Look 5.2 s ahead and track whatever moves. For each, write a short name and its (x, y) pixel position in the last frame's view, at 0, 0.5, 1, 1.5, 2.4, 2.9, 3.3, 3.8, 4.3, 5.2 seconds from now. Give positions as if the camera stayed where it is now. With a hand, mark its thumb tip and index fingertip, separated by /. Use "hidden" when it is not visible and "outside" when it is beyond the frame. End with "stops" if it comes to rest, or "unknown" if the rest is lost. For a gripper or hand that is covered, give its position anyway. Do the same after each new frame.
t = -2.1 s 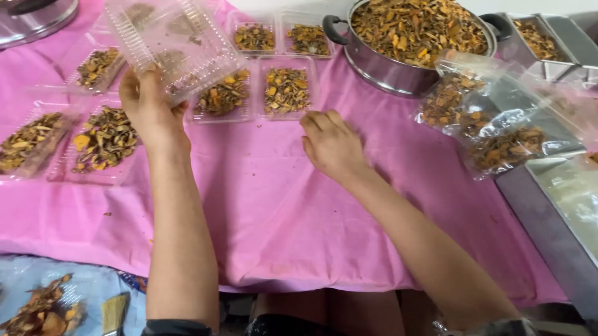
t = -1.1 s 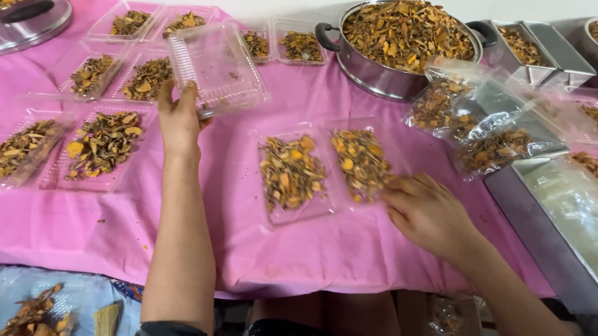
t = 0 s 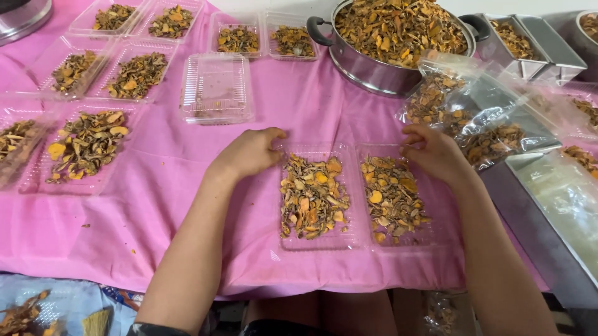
open clear clamshell of dried slices: (355, 197) (349, 177) stops
metal loaf pan holding plastic bags: (553, 215) (553, 215) (553, 215) (553, 215) (553, 215) (553, 215) (553, 215) (553, 215) (565, 220) (554, 226)
left hand: (283, 154)/(287, 137) (278, 135)/(279, 126) (281, 139)/(281, 126) (312, 174)/(291, 134) (315, 166)/(309, 161) (332, 175)/(335, 178) (301, 197)/(288, 206) (295, 157)/(288, 157) (281, 155)/(275, 141) (283, 164)/(279, 146)
right hand: (404, 154)/(403, 133) (425, 144)/(421, 126) (405, 153)/(407, 132) (403, 154)/(408, 135) (408, 158)/(406, 135) (409, 159)/(407, 135) (407, 160)/(405, 137) (427, 145)/(421, 127) outside (577, 219)/(594, 197)

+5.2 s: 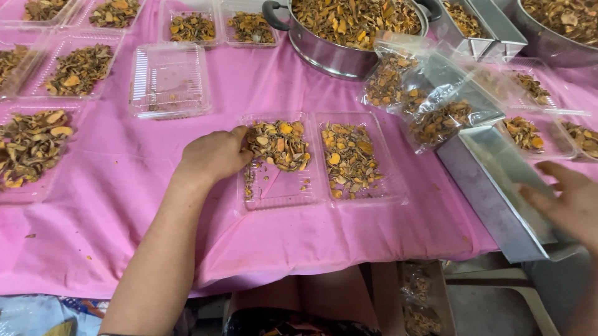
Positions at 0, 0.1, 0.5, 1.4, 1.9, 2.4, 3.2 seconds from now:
metal loaf pan holding plastic bags: (500, 191) (497, 193) (487, 186) (499, 194) (500, 192) (470, 163) (470, 163)
zip bag of dried slices: (445, 117) (445, 117) (445, 117) (445, 117) (445, 117) (432, 114) (422, 74)
right hand: (521, 184)/(535, 163) (506, 192)/(521, 174) (471, 206)/(492, 186) (530, 196)/(527, 173) (520, 201)/(533, 179) (469, 87)/(498, 64) (479, 24)/(469, 8)

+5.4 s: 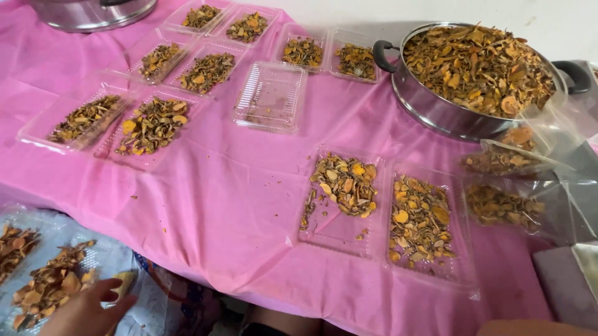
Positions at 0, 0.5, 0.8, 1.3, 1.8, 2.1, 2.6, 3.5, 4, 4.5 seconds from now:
yellow-handled paintbrush: (116, 295) (116, 294) (60, 298) (359, 103) (405, 147) (332, 212) (347, 215) (435, 181) (345, 125) (337, 126)
left hand: (138, 297)/(124, 283) (119, 315)/(109, 280) (73, 260)/(68, 227) (345, 91)/(319, 44) (315, 147)/(313, 143) (311, 157)/(315, 153) (307, 159)/(310, 156) (250, 115)/(251, 111) (244, 107)/(247, 106) (239, 111)/(248, 106)

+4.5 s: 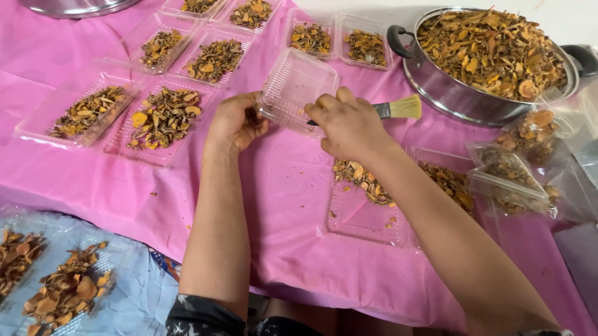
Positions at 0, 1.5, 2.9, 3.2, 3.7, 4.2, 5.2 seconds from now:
empty clear clamshell container: (297, 91) (301, 87) (302, 66) (309, 70) (300, 86) (302, 100) (313, 105)
yellow-handled paintbrush: (372, 112) (390, 122) (384, 106) (389, 107) (423, 105) (451, 107) (470, 169)
left hand: (256, 100)/(264, 95) (304, 104)/(307, 93) (313, 105)/(307, 79) (306, 102)/(303, 75) (262, 99)/(248, 93) (252, 106)/(243, 102) (374, 183)/(366, 171)
right hand: (327, 142)/(312, 112) (341, 129)/(339, 115) (340, 98)/(341, 80) (340, 107)/(339, 94) (380, 118)/(376, 115) (427, 96)/(422, 90) (553, 154)/(495, 165)

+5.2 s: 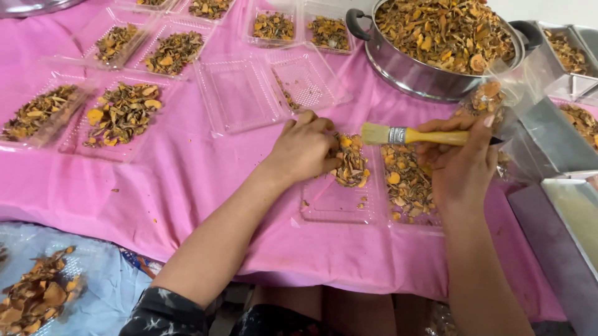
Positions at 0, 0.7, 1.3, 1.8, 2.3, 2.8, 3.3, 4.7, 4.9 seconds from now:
yellow-handled paintbrush: (420, 136) (415, 143) (411, 153) (395, 149) (412, 147) (411, 150) (410, 151) (405, 150) (404, 150)
small brownish dried slice: hidden (350, 148) (347, 136) (344, 126) (290, 120) (234, 113) stops
curved orange dried slice: hidden hidden hidden hidden hidden hidden hidden (336, 146) (345, 132)
left hand: (338, 160)/(331, 149) (343, 145)/(349, 137) (344, 138)/(350, 118) (341, 129)/(341, 93) (239, 93)/(245, 86) (327, 158)/(321, 150) (339, 145)/(338, 137) (331, 153)/(336, 141) (336, 138)/(339, 132)
right hand: (490, 114)/(442, 130) (486, 119)/(440, 136) (491, 134)/(448, 144) (436, 152)/(415, 154) (462, 141)/(436, 146) (459, 145)/(432, 147) (464, 150)/(433, 150) (449, 151)/(421, 152) (449, 154)/(421, 154)

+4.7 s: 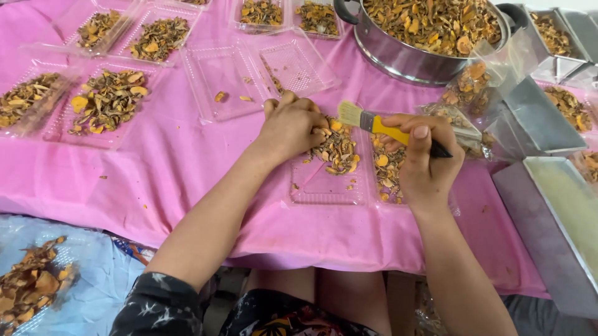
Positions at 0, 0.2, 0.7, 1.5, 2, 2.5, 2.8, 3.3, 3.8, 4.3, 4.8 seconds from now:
yellow-handled paintbrush: (388, 129) (387, 129) (374, 146) (394, 126) (367, 138) (388, 132) (384, 133) (379, 142) (390, 128) (381, 137) (383, 135)
curved orange dried slice: (324, 132) (333, 117) (332, 111) (327, 104) (323, 107) (256, 93) (219, 85) stops
round orange dried slice: hidden hidden hidden hidden hidden (324, 121) (325, 123) (329, 115) (328, 108) (270, 98) (230, 91)
left hand: (320, 139)/(325, 127) (324, 124)/(327, 118) (329, 112)/(334, 112) (327, 106)/(327, 92) (326, 111)/(332, 79) (257, 85)/(253, 79) (325, 125)/(318, 118) (325, 110)/(328, 104) (329, 104)/(335, 97) (251, 85)/(249, 74) (315, 139)/(315, 136)
right hand: (429, 127)/(404, 131) (429, 130)/(404, 133) (409, 135)/(389, 144) (445, 139)/(413, 133) (396, 135)/(381, 143) (425, 133)/(403, 138) (417, 133)/(401, 139) (406, 138)/(391, 145) (429, 141)/(401, 138) (421, 133)/(401, 140) (420, 131)/(401, 139)

